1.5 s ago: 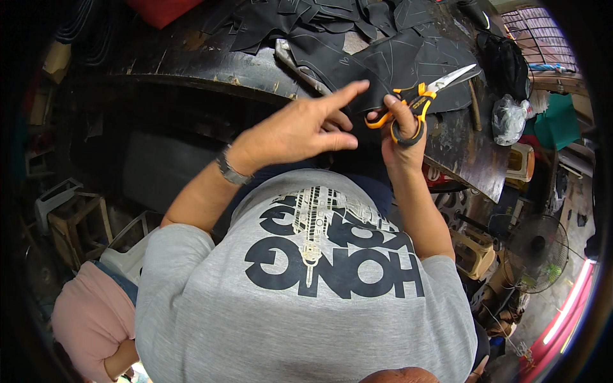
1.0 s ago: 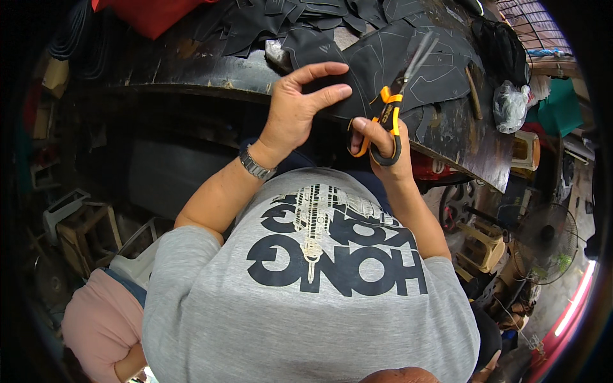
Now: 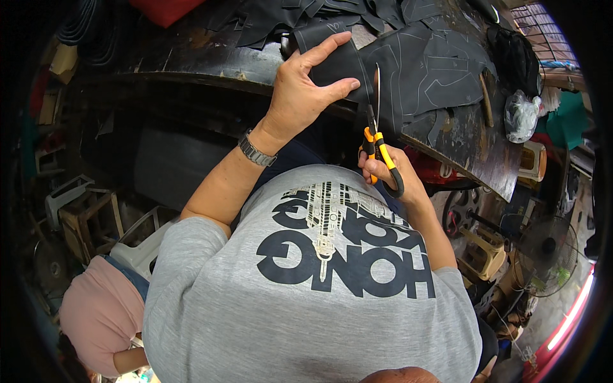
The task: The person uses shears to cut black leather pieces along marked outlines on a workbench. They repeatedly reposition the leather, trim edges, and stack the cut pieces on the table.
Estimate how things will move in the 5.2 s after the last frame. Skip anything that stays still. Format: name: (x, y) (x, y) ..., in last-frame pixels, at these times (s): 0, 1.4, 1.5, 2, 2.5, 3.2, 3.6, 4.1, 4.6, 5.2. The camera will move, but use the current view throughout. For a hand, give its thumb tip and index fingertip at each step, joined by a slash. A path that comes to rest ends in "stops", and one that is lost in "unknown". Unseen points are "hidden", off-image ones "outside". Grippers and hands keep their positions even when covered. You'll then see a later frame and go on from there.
yellow and black shears: (374, 135) (370, 144) (370, 143) (371, 134) (373, 127) (369, 134) (370, 130) (366, 134) (370, 127) (367, 122)
curved black leather piece: (335, 62) (328, 57) (328, 56) (333, 66) (340, 75) (333, 66) (341, 75) (336, 70) (337, 68) (349, 64)
left hand: (354, 85)/(349, 39) (350, 78)/(341, 30) (350, 78)/(341, 29) (356, 92)/(345, 35) (360, 104)/(352, 41) (350, 83)/(346, 41) (360, 96)/(353, 45) (352, 85)/(347, 42) (355, 89)/(344, 32) (360, 86)/(356, 32)
right hand: (361, 161)/(362, 161) (352, 170)/(360, 177) (351, 170)/(360, 175) (354, 160)/(362, 170) (359, 152)/(362, 164) (356, 160)/(360, 169) (350, 152)/(356, 163) (347, 158)/(355, 171) (352, 149)/(357, 162) (350, 145)/(354, 157)

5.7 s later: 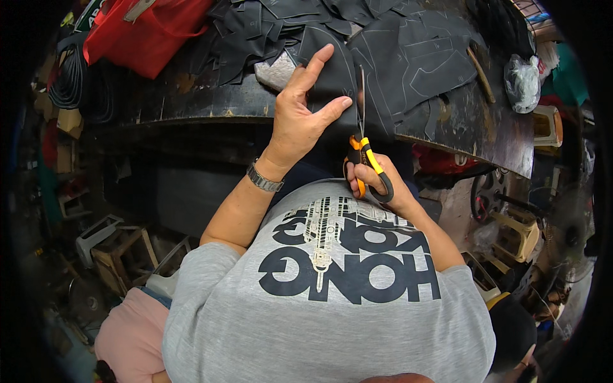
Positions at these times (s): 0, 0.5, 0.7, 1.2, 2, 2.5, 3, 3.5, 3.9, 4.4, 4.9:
yellow and black shears: (362, 140) (362, 140) (360, 141) (362, 133) (366, 128) (368, 132) (375, 131) (379, 128) (381, 129) (384, 134) (442, 83)
curved black leather piece: (333, 82) (333, 85) (330, 85) (332, 89) (340, 96) (338, 99) (343, 110) (340, 116) (338, 120) (335, 120) (286, 58)
large black leather sheet with marked outlines: (402, 65) (403, 64) (401, 65) (403, 66) (403, 66) (402, 66) (401, 66) (401, 66) (402, 66) (401, 66) (391, 71)
left hand: (348, 104)/(332, 51) (349, 109)/(332, 54) (347, 107)/(330, 54) (348, 109)/(338, 60) (355, 115)/(346, 65) (352, 118)/(347, 67) (355, 127)/(356, 78) (351, 132)/(354, 84) (342, 139)/(357, 94) (338, 137)/(355, 94) (297, 71)/(281, 17)
right hand: (347, 166)/(350, 172) (348, 166)/(353, 176) (347, 167)/(353, 180) (347, 159)/(353, 167) (352, 154)/(355, 160) (354, 158)/(364, 169) (360, 159)/(370, 168) (367, 157)/(374, 164) (375, 155)/(379, 163) (376, 162)/(388, 171) (419, 101)/(417, 110)

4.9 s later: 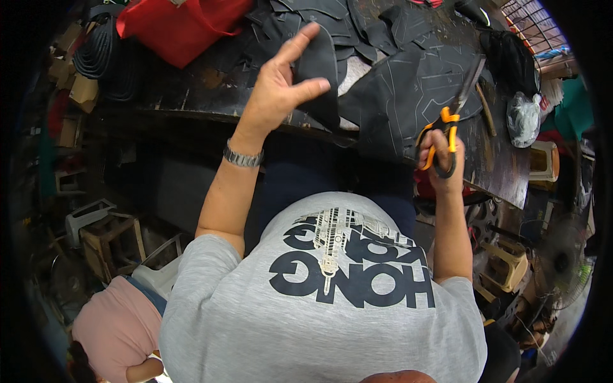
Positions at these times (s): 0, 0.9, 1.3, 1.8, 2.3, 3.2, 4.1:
yellow and black shears: (451, 115) (471, 88) (477, 79) stops
curved black leather piece: (319, 73) (302, 70) stops
left hand: (327, 87)/(319, 34) (312, 59)/(311, 42) stops

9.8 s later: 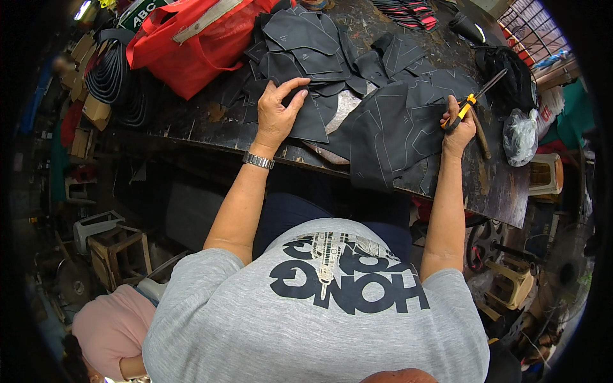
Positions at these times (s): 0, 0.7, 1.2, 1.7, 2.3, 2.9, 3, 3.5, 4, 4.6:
curved black leather piece: (300, 105) (299, 104) (298, 102) (298, 103) (299, 103) (302, 97) (303, 97) (309, 99) (313, 103) (306, 105)

